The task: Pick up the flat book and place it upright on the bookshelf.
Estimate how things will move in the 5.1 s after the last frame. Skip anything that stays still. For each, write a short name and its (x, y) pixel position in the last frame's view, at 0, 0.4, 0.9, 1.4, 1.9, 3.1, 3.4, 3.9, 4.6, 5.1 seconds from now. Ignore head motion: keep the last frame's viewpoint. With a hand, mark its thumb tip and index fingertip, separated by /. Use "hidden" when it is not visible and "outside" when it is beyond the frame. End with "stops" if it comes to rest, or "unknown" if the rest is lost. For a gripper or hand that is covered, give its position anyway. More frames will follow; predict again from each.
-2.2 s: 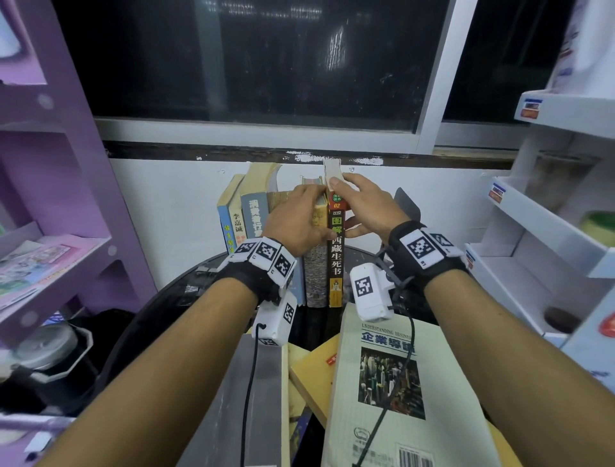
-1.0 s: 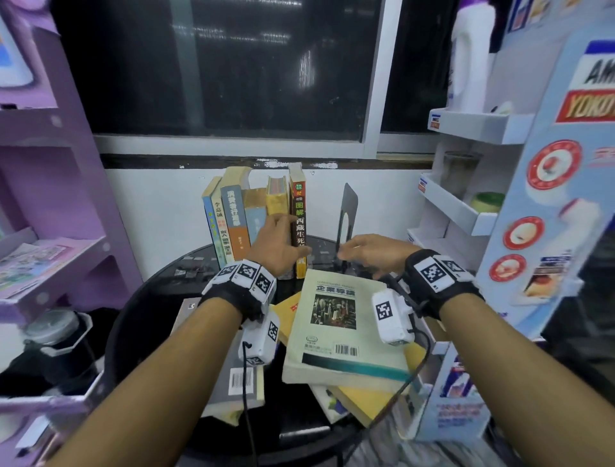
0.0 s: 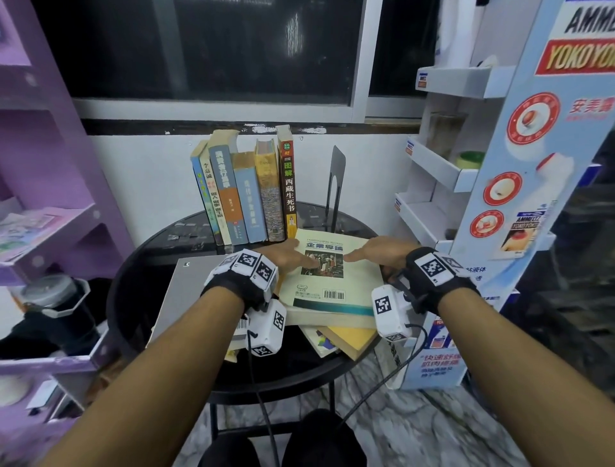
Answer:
pale green paperback with city photo: (332, 276) (330, 276) (328, 266) (324, 226) (318, 220) (326, 221) (327, 221) (332, 213) (329, 178) (313, 169)
left hand: (317, 262)/(294, 246) (308, 274)/(292, 243) (296, 271)/(290, 224) (295, 241)/(278, 165) (288, 228)/(282, 190) (308, 173)/(294, 147) (308, 176)/(299, 150) (293, 148)/(287, 134) (293, 139)/(283, 131) (301, 127)/(285, 128)
right hand: (342, 256)/(357, 260) (353, 272)/(365, 259) (353, 268)/(360, 228) (347, 237)/(365, 179) (348, 228)/(363, 180) (342, 176)/(346, 149) (343, 185)/(345, 166) (340, 159)/(346, 146) (331, 135)/(339, 126) (314, 132)/(325, 121)

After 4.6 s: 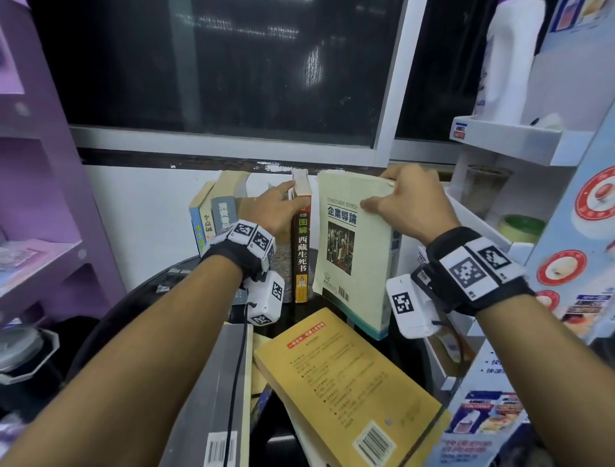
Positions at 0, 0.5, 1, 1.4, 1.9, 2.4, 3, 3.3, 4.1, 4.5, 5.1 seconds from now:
pale green paperback with city photo: (354, 250) (332, 230) (323, 235) (315, 239) (317, 245) (313, 245) (312, 247) (313, 245) (308, 250) stops
gray paperback: (211, 397) (211, 397) (211, 397) (211, 397) (211, 397) (211, 397) (211, 397) (211, 397) (211, 397) (211, 397) (199, 388)
left hand: (312, 195)/(299, 182) (322, 183)/(302, 178) (315, 192)/(296, 175) (312, 192)/(296, 176) (314, 193)/(299, 178) (315, 194)/(301, 180) (314, 195)/(299, 179) (312, 195)/(297, 178) (274, 233)/(270, 213) (215, 290)/(210, 271) (172, 358)/(162, 339)
right hand: (360, 199)/(369, 187) (337, 188)/(351, 175) (319, 196)/(331, 192) (311, 195)/(324, 198) (316, 243)/(319, 187) (306, 237)/(311, 187) (306, 237)/(317, 186) (307, 236)/(319, 186) (293, 264)/(307, 231) (222, 318)/(246, 285) (182, 369)/(220, 336)

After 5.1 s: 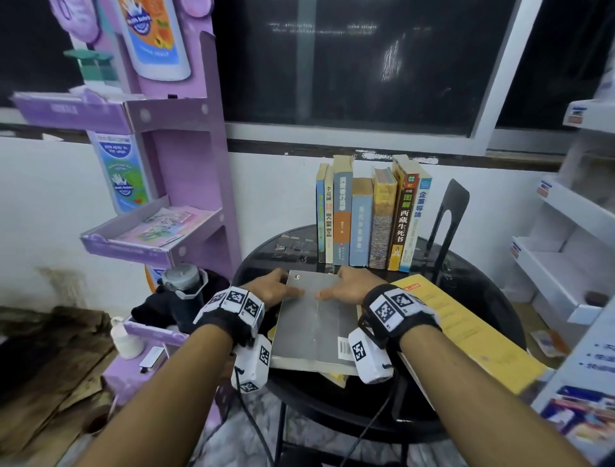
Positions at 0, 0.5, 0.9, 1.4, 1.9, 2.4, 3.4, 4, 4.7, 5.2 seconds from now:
gray paperback: (314, 320) (315, 320) (314, 318) (316, 285) (319, 271) (322, 270) (464, 256) (457, 227) (432, 226) (427, 226)
left hand: (302, 290)/(290, 279) (304, 305)/(299, 292) (301, 308)/(294, 281) (306, 278)/(293, 235) (310, 250)/(292, 219) (322, 243)/(309, 212) (408, 184)/(405, 170) (427, 178)/(415, 163) (421, 181)/(410, 161) (420, 181)/(410, 161)
right hand: (315, 294)/(336, 280) (319, 308)/(340, 291) (321, 309)/(340, 288) (336, 270)/(349, 234) (337, 251)/(362, 211) (340, 240)/(337, 220) (482, 213)/(483, 206) (476, 196)/(479, 192) (432, 198)/(437, 192) (421, 221)/(426, 185)

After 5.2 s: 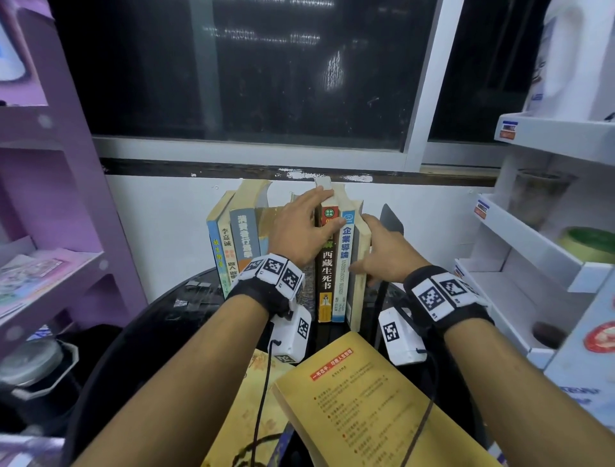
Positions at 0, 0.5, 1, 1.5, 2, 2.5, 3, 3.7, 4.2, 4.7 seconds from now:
gray paperback: (358, 270) (355, 271) (345, 267) (346, 269) (353, 272) (384, 365) stops
yellow paperback with red banner and barcode: (373, 412) (373, 412) (373, 412) (373, 412) (373, 412) (373, 412) (380, 432) (370, 426) (371, 423) (373, 390)
left hand: (343, 216)/(331, 189) (342, 215)/(331, 190) (342, 216)/(331, 190) (342, 217)/(332, 193) (334, 225)/(325, 193) (320, 265)/(313, 234) (330, 371)/(307, 333) (326, 428)/(306, 351) (326, 425)/(309, 356) (333, 354)/(329, 302)
right hand: (349, 266)/(353, 217) (350, 271)/(348, 211) (345, 263)/(346, 211) (344, 265)/(347, 210) (348, 268)/(359, 218) (357, 323)/(371, 292) (359, 384)/(373, 340) (379, 432)/(378, 363) (380, 432)/(373, 352) (382, 384)/(388, 305)

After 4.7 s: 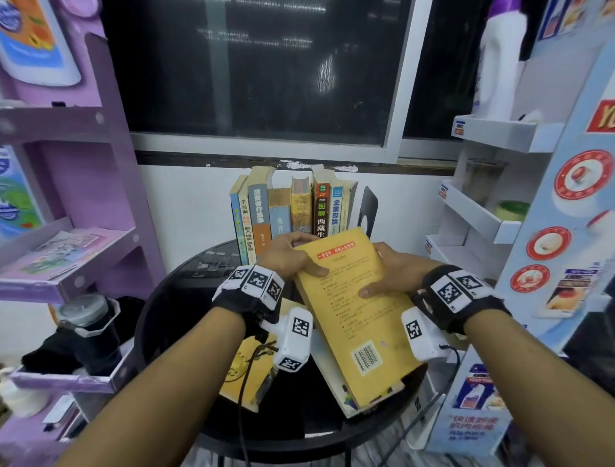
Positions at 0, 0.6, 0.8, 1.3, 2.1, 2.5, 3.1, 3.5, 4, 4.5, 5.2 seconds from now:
yellow paperback with red banner and barcode: (354, 310) (336, 261) (341, 261) (372, 271) (378, 242) (367, 225) (356, 226) (353, 224) stops
left hand: (325, 274)/(322, 244) (324, 222)/(305, 199) (328, 224)/(308, 197) (358, 209)/(350, 183) (352, 192)/(343, 176) (343, 202)/(336, 176) (346, 204)/(338, 179) stops
right hand: (358, 294)/(364, 250) (354, 243)/(370, 219) (359, 228)/(368, 202) (389, 213)/(383, 189) (386, 193)/(386, 176) (371, 183)/(373, 170) (353, 179)/(356, 175) (346, 179)/(351, 173) (341, 206)/(347, 172) (346, 221)/(345, 176) (346, 222)/(345, 177)

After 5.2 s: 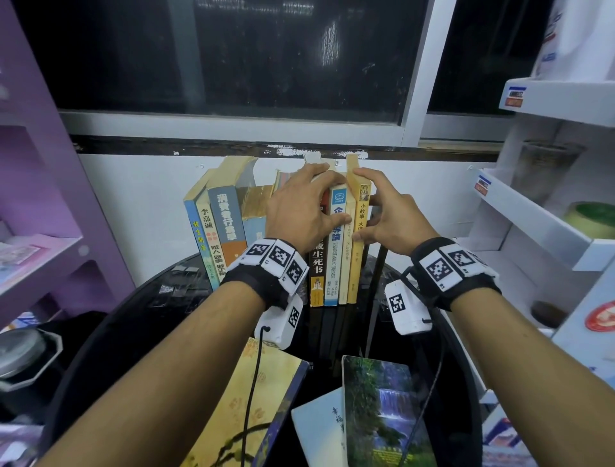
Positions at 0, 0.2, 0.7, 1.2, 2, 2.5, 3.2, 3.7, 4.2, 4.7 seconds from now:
yellow paperback with red banner and barcode: (358, 241) (358, 241) (359, 241) (365, 254) stops
small pale blue book with colorful houses: (322, 433) (322, 433) (322, 433) (322, 433) (354, 452) (360, 440) (335, 410) (324, 371) (352, 337) (390, 310)
dark green booklet with waterfall cover: (385, 412) (385, 412) (385, 412) (385, 412) (383, 426) (402, 423) (409, 420) stops
left hand: (351, 216)/(341, 179) (351, 215)/(342, 179) (342, 218)/(338, 176) (322, 268)/(323, 234) (339, 466)/(329, 393) outside/(330, 383) (313, 375)/(324, 355) (311, 331)/(328, 322) (345, 294)/(346, 282) (359, 228)/(363, 199)
right hand: (354, 235)/(354, 172) (354, 236)/(355, 173) (350, 237)/(364, 173) (358, 277)/(365, 232) (337, 460)/(330, 403) (365, 451)/(352, 397) (351, 402)/(357, 347) (350, 364)/(355, 342) (377, 334)/(384, 311) (417, 299)/(415, 287)

